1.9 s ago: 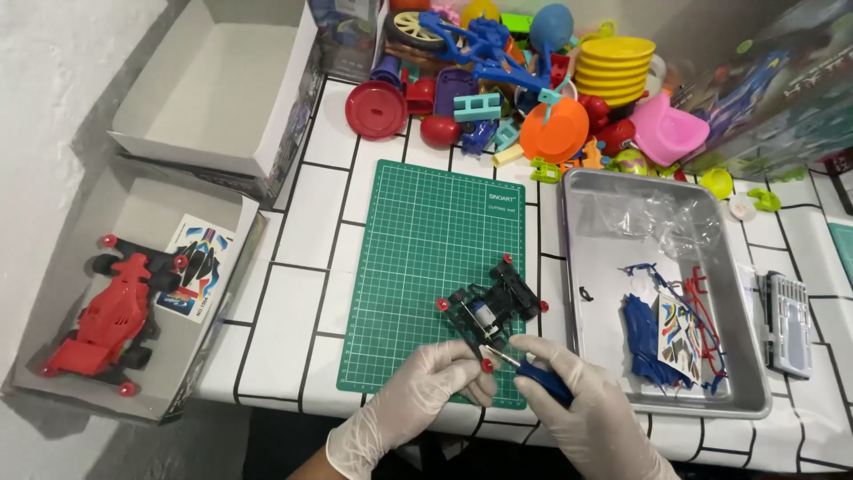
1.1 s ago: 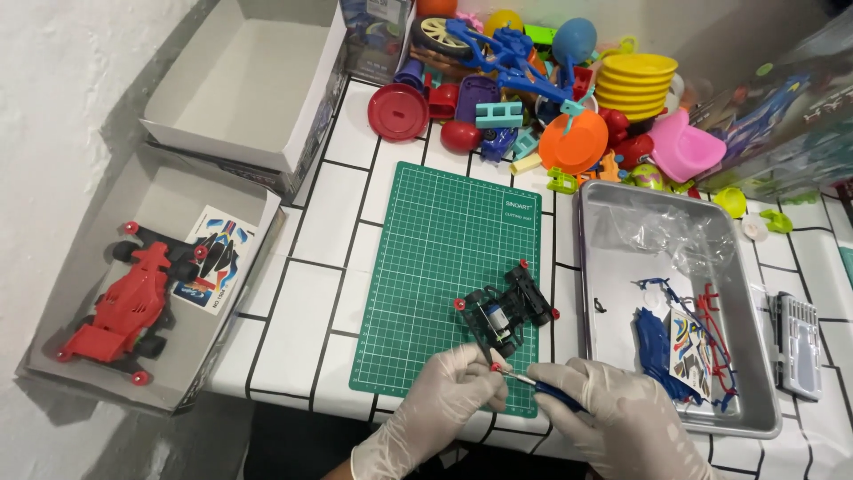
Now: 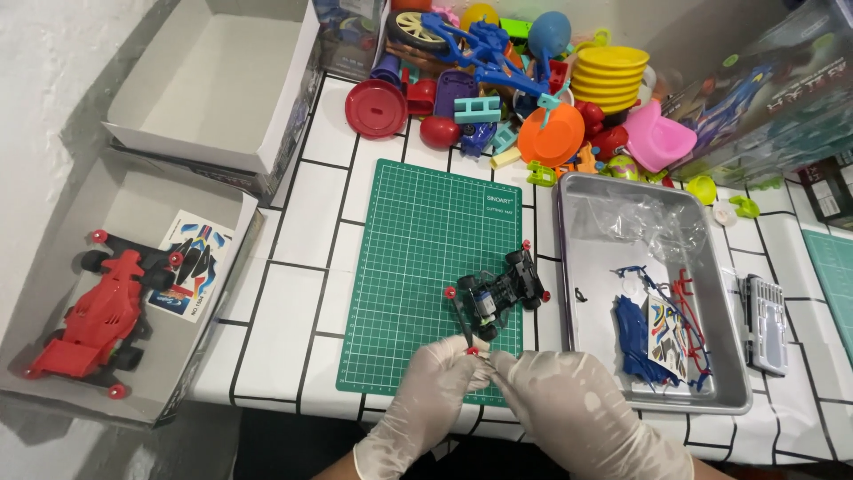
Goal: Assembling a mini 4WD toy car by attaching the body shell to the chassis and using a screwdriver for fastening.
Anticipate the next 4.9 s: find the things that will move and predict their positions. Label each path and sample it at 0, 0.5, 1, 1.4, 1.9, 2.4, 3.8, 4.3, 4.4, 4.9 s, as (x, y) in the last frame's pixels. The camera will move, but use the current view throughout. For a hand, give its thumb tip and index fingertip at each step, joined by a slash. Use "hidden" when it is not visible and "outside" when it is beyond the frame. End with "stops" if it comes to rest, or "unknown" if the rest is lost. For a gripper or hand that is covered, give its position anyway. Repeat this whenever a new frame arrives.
black toy car chassis with red rollers: (497, 295) (499, 294) (502, 294) (503, 296) (499, 289) (481, 286) (472, 281) stops
blue-handled screwdriver: (498, 373) (493, 375) (487, 365) (484, 362) (550, 394) (553, 410) (524, 320) (526, 312) (525, 311) (522, 301)
left hand: (480, 358)/(502, 349) (477, 353)/(492, 345) (478, 351)/(480, 333) (482, 350)/(487, 337) (480, 336)/(493, 342) (438, 318)/(457, 342) unknown
right hand: (522, 367)/(525, 364) (492, 385)/(490, 356) (482, 370)/(485, 352) (490, 363)/(489, 356) (533, 399)/(521, 384) (540, 413)/(523, 390) (522, 329)/(522, 297) (527, 322)/(529, 293) (527, 322)/(531, 293) (501, 341)/(534, 295)

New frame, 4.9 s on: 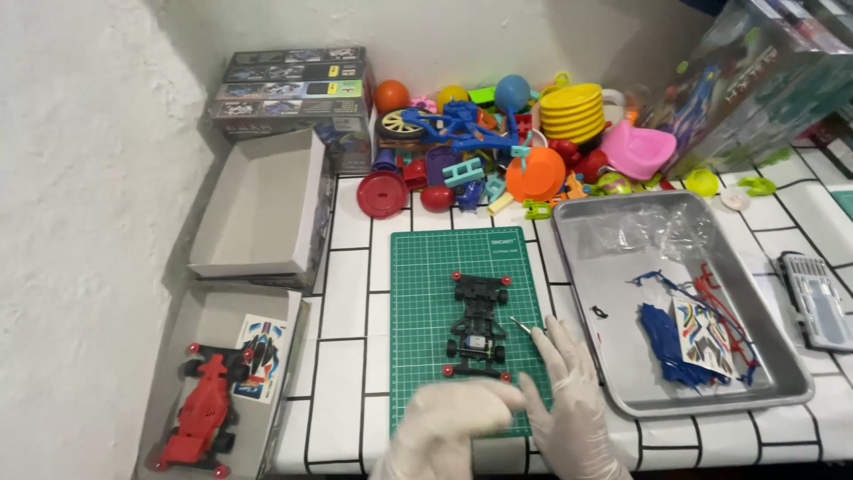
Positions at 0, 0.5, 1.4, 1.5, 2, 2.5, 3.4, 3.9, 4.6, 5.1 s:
black toy car chassis with red rollers: (478, 325) (478, 325) (478, 325) (478, 325) (478, 325) (478, 325) (479, 324) (488, 319) (487, 336) (482, 353)
blue car body shell: (662, 343) (662, 343) (652, 314) (653, 323) (570, 401) (538, 379) (522, 329) (525, 316) (521, 326) (517, 359)
left hand: (482, 443)/(519, 428) (388, 400)/(386, 368) (400, 392)/(390, 363) (397, 393)/(388, 362) (555, 412)/(549, 380) (509, 350)/(512, 362) (471, 321)/(449, 312) (473, 316)/(473, 313) (495, 359)/(490, 315) (508, 373)/(503, 320)
right hand: (523, 374)/(538, 326) (628, 369)/(645, 333) (639, 319)/(653, 276) (649, 319)/(667, 276) (554, 395)/(568, 376) (534, 431)/(554, 361) (535, 355)/(523, 323) (537, 345)/(525, 310) (546, 360)/(521, 317) (511, 414)/(534, 339)

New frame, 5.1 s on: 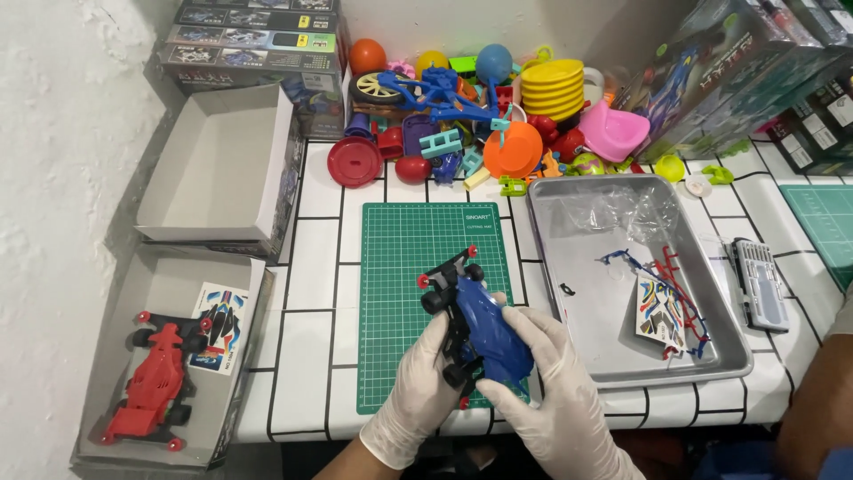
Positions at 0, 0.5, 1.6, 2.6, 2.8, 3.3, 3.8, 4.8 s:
black toy car chassis with red rollers: (456, 324) (462, 328) (461, 328) (462, 318) (462, 318) (460, 314) (458, 309) (469, 346)
blue car body shell: (490, 331) (490, 333) (478, 326) (471, 313) (469, 312) (464, 309) (461, 305) (487, 348)
left hand: (482, 343)/(478, 292) (479, 344)/(481, 294) (466, 320)/(491, 290) (451, 291)/(489, 287) (463, 303)/(490, 287) (467, 303)/(490, 287) (462, 297)/(488, 282) (458, 341)/(504, 323)
right hand: (482, 384)/(508, 311) (478, 386)/(508, 310) (473, 386)/(492, 306) (508, 366)/(483, 321) (506, 369)/(480, 324) (502, 360)/(474, 319) (502, 353)/(479, 313) (519, 406)/(508, 354)

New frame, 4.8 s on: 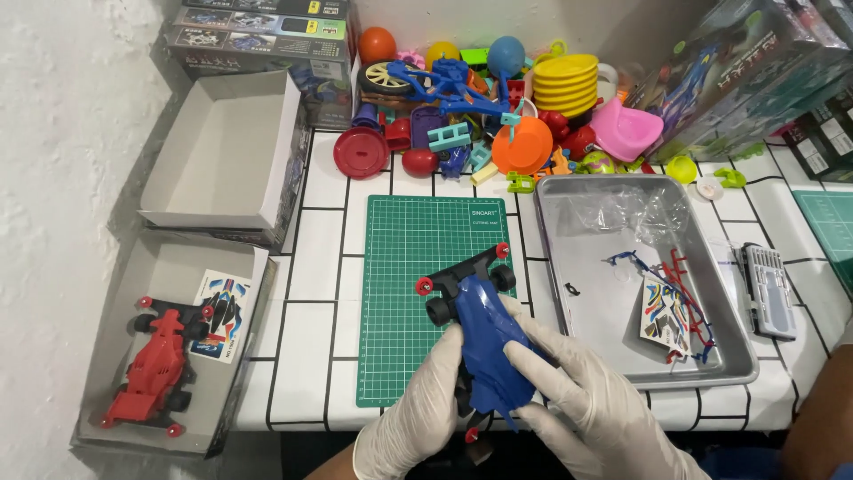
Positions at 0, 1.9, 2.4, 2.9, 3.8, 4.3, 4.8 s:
black toy car chassis with red rollers: (473, 341) hidden hidden (472, 335) (471, 328) (459, 322) (429, 317)
blue car body shell: (492, 344) (506, 382) (499, 373) (503, 356) (483, 319) (469, 313) (496, 265)
right hand: (522, 404)/(513, 352) (493, 404)/(510, 324) (488, 386)/(503, 314) (486, 383)/(516, 286) (521, 381)/(494, 310) (516, 336)/(498, 308) (524, 268)/(527, 235)

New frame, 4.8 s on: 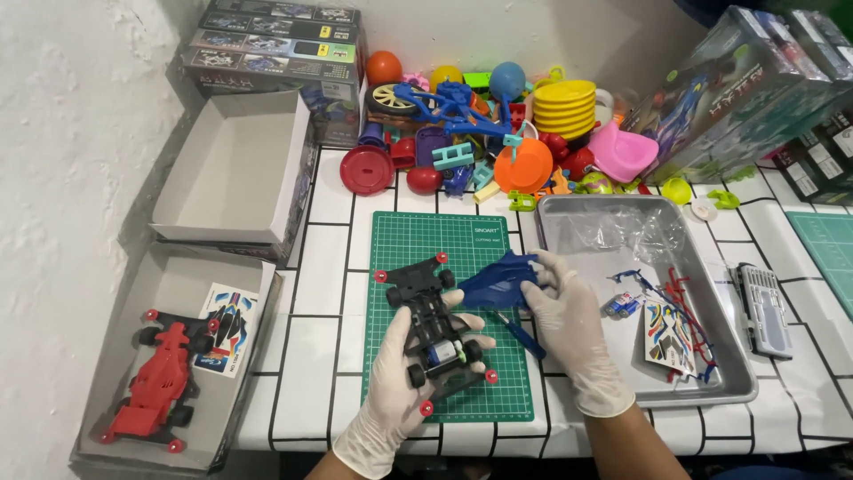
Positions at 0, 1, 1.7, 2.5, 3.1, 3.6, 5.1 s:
black toy car chassis with red rollers: (433, 332) (463, 350) (422, 336) (458, 354) (475, 368) (480, 373) (473, 369)
blue car body shell: (500, 281) (480, 286) stops
blue and white battery: (617, 304) (617, 304) (617, 304) (621, 294) (525, 357) (505, 366) (470, 366)
left hand: (405, 305)/(463, 296) (444, 319)/(484, 324) (401, 310)/(447, 303) (436, 327)/(497, 318) (464, 339)/(516, 328) (465, 346)/(520, 350) (473, 361)/(514, 334)
right hand: (525, 285)/(529, 253) (463, 337)/(458, 322) (487, 328)/(491, 298) (606, 305)/(613, 285) (547, 365)/(530, 351) (521, 358)/(519, 324) (481, 361)/(487, 348)

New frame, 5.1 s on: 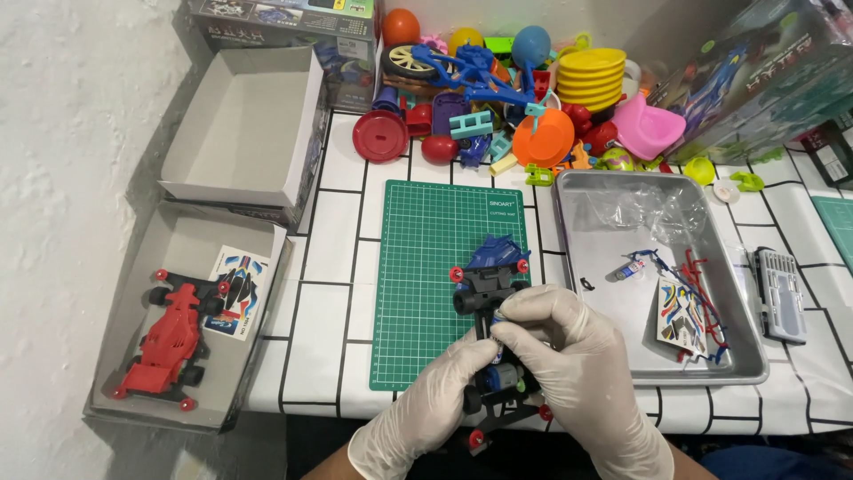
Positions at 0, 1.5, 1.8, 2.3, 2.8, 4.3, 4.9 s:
black toy car chassis with red rollers: (492, 341) (499, 363) (496, 366) (501, 373) (504, 379) (489, 380) (491, 379)
blue and white battery: (497, 336) (497, 345) (494, 351) (495, 361) (502, 379) hidden hidden
left hand: (493, 333)/(534, 308) (504, 347)/(543, 317) (505, 355)/(539, 324) (512, 371)/(544, 365) (517, 386)/(537, 324) (474, 367)/(508, 378) (483, 356)/(518, 373)
right hand: (497, 334)/(505, 321) (511, 347)/(497, 329) (509, 362)/(497, 335) (517, 374)/(500, 340) (506, 383)/(511, 377) (513, 380)/(499, 345) (508, 388)/(497, 353)

